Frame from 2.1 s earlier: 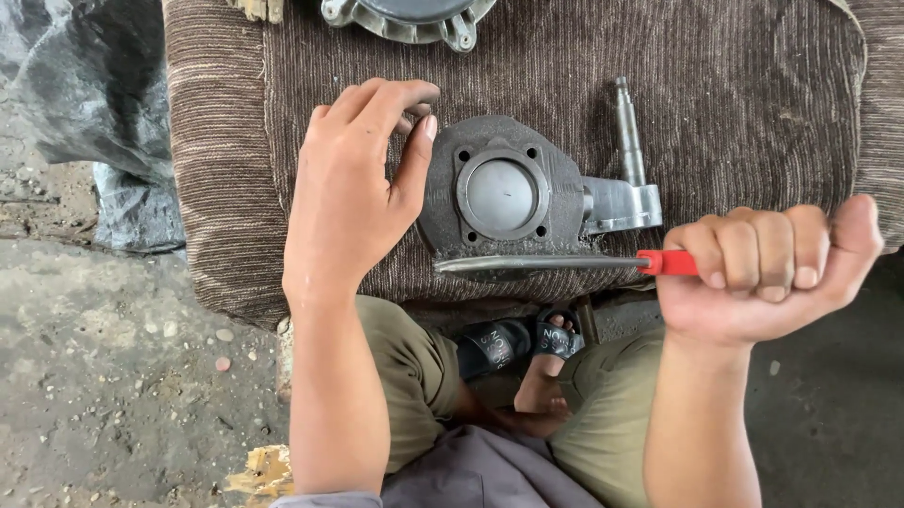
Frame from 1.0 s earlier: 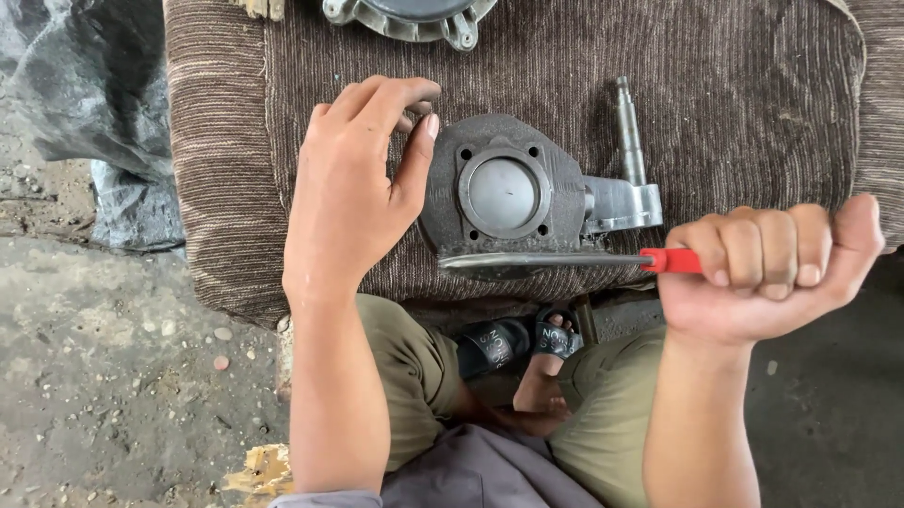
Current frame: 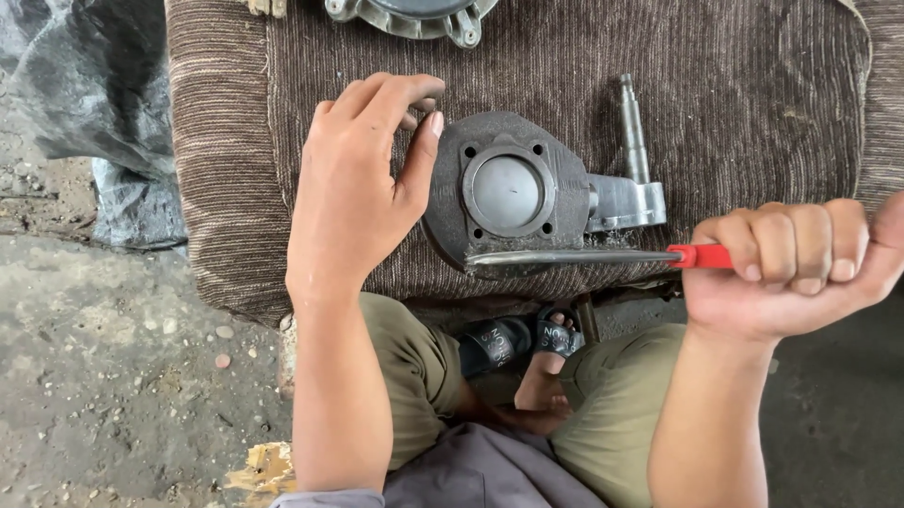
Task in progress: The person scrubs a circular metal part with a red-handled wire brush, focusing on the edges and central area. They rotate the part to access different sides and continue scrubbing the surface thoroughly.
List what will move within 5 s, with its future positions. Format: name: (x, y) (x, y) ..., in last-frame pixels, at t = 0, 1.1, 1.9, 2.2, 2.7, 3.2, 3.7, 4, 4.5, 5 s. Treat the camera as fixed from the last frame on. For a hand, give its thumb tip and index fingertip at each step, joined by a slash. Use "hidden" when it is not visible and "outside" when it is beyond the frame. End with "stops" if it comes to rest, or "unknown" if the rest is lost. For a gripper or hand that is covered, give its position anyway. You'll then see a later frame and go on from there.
red-handled wire brush: (651, 255) (649, 254) (655, 256) (683, 256) (671, 256) (650, 257) (631, 256) (670, 256) (662, 256) (667, 233)
left hand: (434, 125)/(440, 87) (443, 131)/(446, 92) (441, 131)/(448, 92) (440, 131)/(446, 93) (440, 132)/(443, 93) (440, 129)/(443, 90) (440, 129)/(443, 91) (441, 130)/(444, 90) (469, 154)/(470, 104) (518, 261)/(512, 218)
right hand: (902, 211)/(835, 286) (894, 205)/(839, 280) (899, 222)/(846, 284) outside/(875, 283) outside/(863, 288) outside/(843, 292) (885, 216)/(825, 289) outside/(866, 284) outside/(856, 285) outside/(853, 229)

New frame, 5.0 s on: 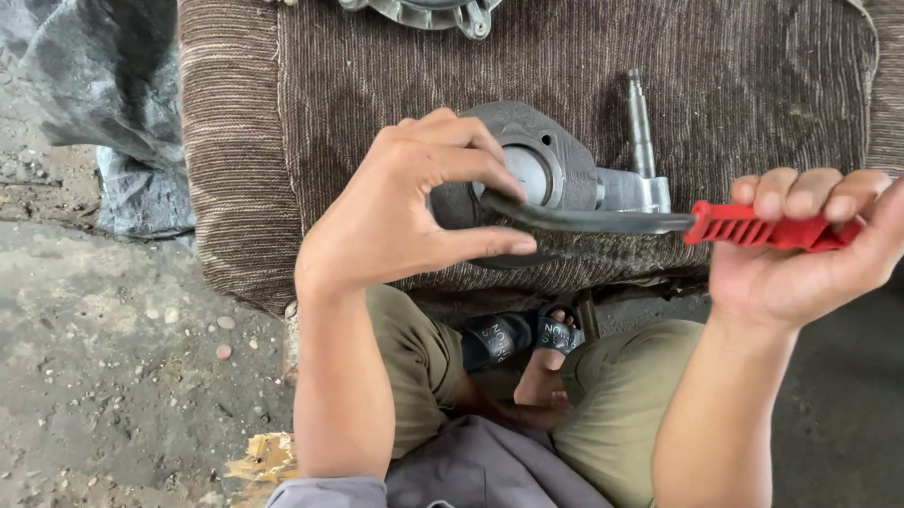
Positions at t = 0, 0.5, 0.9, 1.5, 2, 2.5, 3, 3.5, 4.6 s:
red-handled wire brush: (664, 223) (607, 296) (630, 275) (626, 241) (634, 211) (648, 248) (628, 234) (645, 231) (668, 254)
left hand: (523, 243)/(519, 199) (519, 246)/(526, 211) (543, 205)/(539, 89) (485, 138)/(479, 83) (479, 138)/(476, 84) (481, 136)/(474, 82) (475, 137)/(471, 89) (479, 133)/(472, 88) (472, 138)/(470, 94)
right hand: outside/(840, 217) (644, 365)/(656, 320) (642, 362)/(664, 292) (606, 308)/(644, 231) (636, 264)/(644, 182) (653, 291)/(660, 229) (634, 280)/(639, 214) (660, 271)/(658, 207) (682, 305)/(684, 239)

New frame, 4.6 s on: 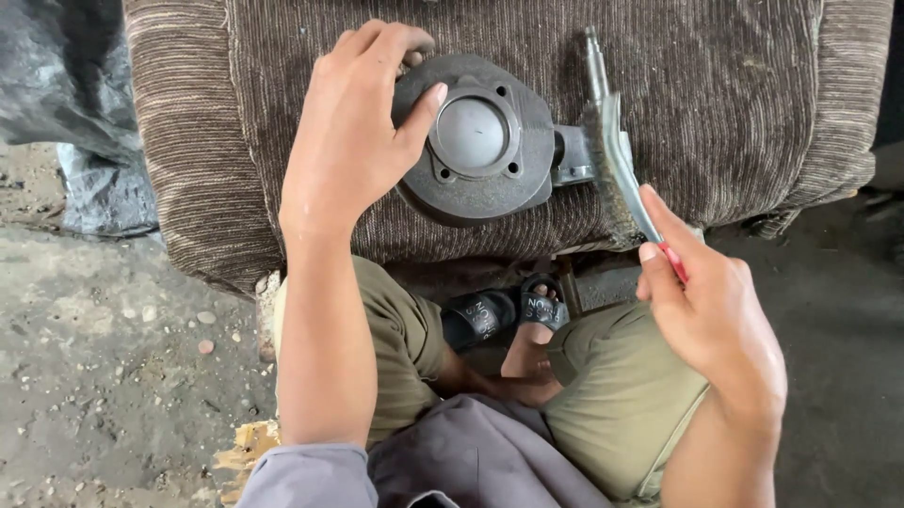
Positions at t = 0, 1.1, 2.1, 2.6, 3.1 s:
red-handled wire brush: (636, 209) (574, 123) (566, 146) (557, 133) (542, 79)
left hand: (435, 95)/(428, 46) (448, 12)/outside (484, 76)/(479, 40) (480, 79)/(465, 5) (410, 16)/outside
right hand: (652, 258)/(650, 192) (603, 175)/(583, 98) (606, 188)/(579, 132) (589, 176)/(562, 112) (554, 142)/(551, 60)

